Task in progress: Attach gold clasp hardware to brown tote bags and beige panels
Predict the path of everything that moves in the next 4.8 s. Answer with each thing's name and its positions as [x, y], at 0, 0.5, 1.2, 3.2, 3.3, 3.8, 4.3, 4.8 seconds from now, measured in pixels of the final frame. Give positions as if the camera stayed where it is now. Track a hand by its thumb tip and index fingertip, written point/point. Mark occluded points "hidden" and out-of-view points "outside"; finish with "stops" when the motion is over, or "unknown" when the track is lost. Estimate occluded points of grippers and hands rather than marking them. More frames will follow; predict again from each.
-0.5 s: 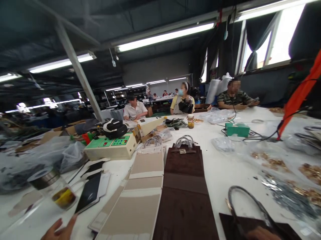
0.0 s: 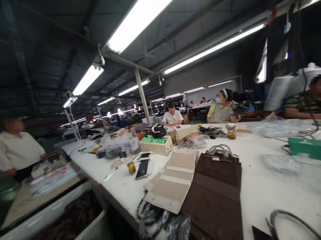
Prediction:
brown tote bag panel with handle: [266, 235] outside outside outside outside outside outside outside
small gold clasp fitting: hidden hidden hidden outside outside outside [279, 239] outside

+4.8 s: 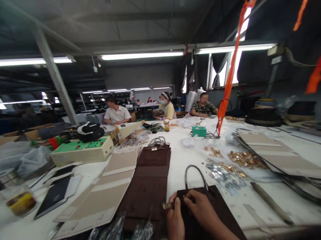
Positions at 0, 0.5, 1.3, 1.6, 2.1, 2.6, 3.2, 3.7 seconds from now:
brown tote bag panel with handle: [203, 215] [204, 214] [207, 213] [209, 213] [205, 221] stops
small gold clasp fitting: hidden hidden hidden [228, 161] [203, 196] [202, 194] [202, 193] [200, 194]
right hand: [183, 197]/[184, 203] [211, 180]/[209, 181] [229, 165]/[227, 164] [230, 165]/[228, 160] [207, 198]/[203, 195] [204, 193]/[201, 193] [205, 191]/[204, 194] [204, 193]/[202, 197]

